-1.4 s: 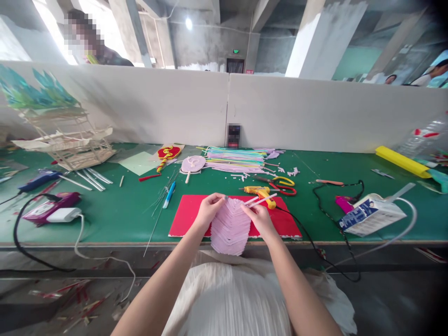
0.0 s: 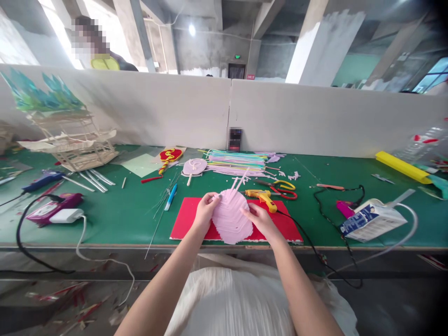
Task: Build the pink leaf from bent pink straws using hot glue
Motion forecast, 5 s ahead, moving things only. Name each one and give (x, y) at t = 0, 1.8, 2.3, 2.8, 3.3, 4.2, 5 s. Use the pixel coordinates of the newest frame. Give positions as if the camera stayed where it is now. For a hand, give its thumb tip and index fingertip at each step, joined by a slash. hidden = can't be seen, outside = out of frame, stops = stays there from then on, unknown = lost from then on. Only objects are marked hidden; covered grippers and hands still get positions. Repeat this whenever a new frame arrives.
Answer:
pink straw leaf: (232, 217) (240, 207) (225, 200) (225, 205) stops
left hand: (222, 197)/(218, 197) (234, 208)/(230, 212) (223, 197)/(223, 198) (217, 211)/(220, 212) (217, 226)/(222, 234) (237, 221)/(230, 215) (235, 221)/(232, 222)
right hand: (243, 210)/(240, 208) (245, 182)/(244, 181) (239, 201)/(241, 210) (239, 209)/(241, 209) (248, 201)/(248, 203) (263, 200)/(270, 199) (260, 202)/(267, 200)

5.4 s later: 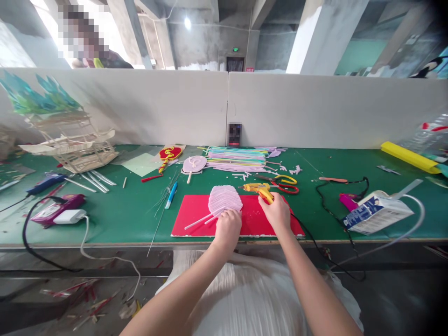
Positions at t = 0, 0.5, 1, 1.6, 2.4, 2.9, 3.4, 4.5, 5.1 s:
yellow hot glue gun: (261, 190) (256, 195) (252, 197) stops
left hand: (234, 214)/(233, 216) (227, 198)/(226, 204) (220, 202)/(223, 201) (223, 205)/(228, 205) (225, 207)/(226, 209) (229, 211)/(232, 209) (229, 203)/(231, 202) (225, 201)/(228, 199) (226, 201)/(228, 199)
right hand: (261, 197)/(268, 195) (259, 206)/(262, 196) (256, 209)/(257, 198) stops

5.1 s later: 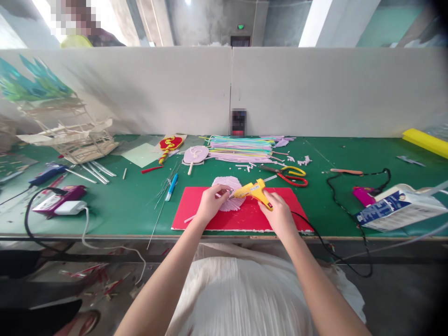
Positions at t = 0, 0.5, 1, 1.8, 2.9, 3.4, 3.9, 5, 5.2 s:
yellow hot glue gun: (255, 190) (257, 192) (261, 194) (264, 196) (285, 194) stops
left hand: (228, 194)/(230, 191) (228, 194)/(230, 192) (228, 195)/(231, 192) (228, 194)/(230, 192) (227, 204)/(233, 196) (228, 214)/(232, 201) (228, 215)/(232, 203) (229, 218)/(231, 205) (230, 219)/(232, 205)
right hand: (261, 201)/(260, 191) (264, 203)/(263, 192) (268, 206)/(266, 195) (273, 210)/(271, 197) (285, 203)/(293, 194) (240, 208)/(237, 201) (244, 206)/(237, 204) stops

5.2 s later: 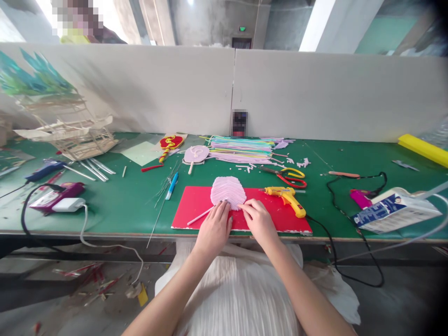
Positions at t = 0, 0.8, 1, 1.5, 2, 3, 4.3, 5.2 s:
left hand: (230, 218)/(232, 205) (231, 215)/(234, 204) (233, 217)/(235, 205) (234, 218)/(236, 206) (235, 217)/(236, 206) (228, 227)/(225, 210) (217, 191)/(217, 175) (210, 179)/(201, 170)
right hand: (245, 208)/(237, 207) (249, 208)/(241, 202) (247, 212)/(240, 207) (245, 213)/(240, 210) (243, 215)/(237, 212) (241, 215)/(235, 206) (246, 211)/(241, 203) (247, 181)/(250, 192)

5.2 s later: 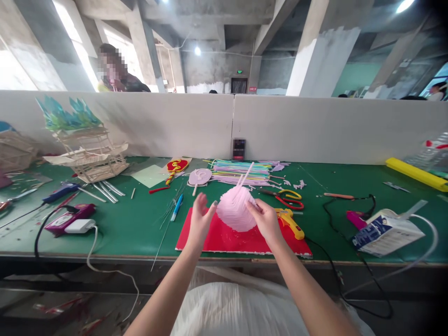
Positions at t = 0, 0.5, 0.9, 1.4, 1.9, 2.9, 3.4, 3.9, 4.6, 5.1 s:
pink straw leaf: (237, 209) (234, 223) (239, 229) (233, 222) (233, 225) (228, 211) (231, 209) (242, 220) (242, 219) (238, 220)
red-handled scissors: (288, 202) (288, 202) (288, 202) (288, 202) (288, 202) (291, 191) (280, 224) stops
left hand: (215, 201)/(207, 193) (226, 210)/(226, 210) (233, 215)/(235, 212) (231, 205)/(229, 206) (231, 208)/(230, 208) (224, 196)/(223, 197) (225, 191)/(224, 190) (238, 200)/(237, 201) stops
right hand: (248, 203)/(251, 213) (249, 209)/(246, 209) (249, 210)/(246, 208) (283, 211)/(286, 214) (291, 211)/(293, 217) (281, 184)/(288, 193) (266, 216)/(272, 224) unknown

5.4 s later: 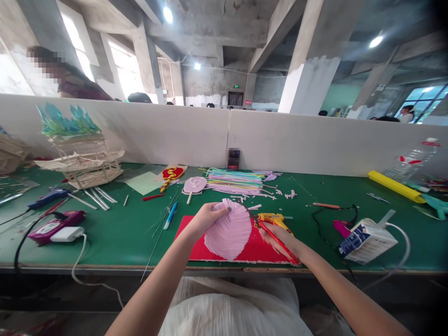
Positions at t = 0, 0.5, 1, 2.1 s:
red-handled scissors: (274, 236) (273, 237) (272, 238) (274, 207)
left hand: (232, 210)/(230, 212) (234, 211)/(232, 213) (232, 211)/(230, 213) (220, 219)/(218, 208)
right hand: (258, 221)/(262, 230) (257, 225)/(262, 235) (256, 226)/(265, 238) (274, 209)/(272, 206)

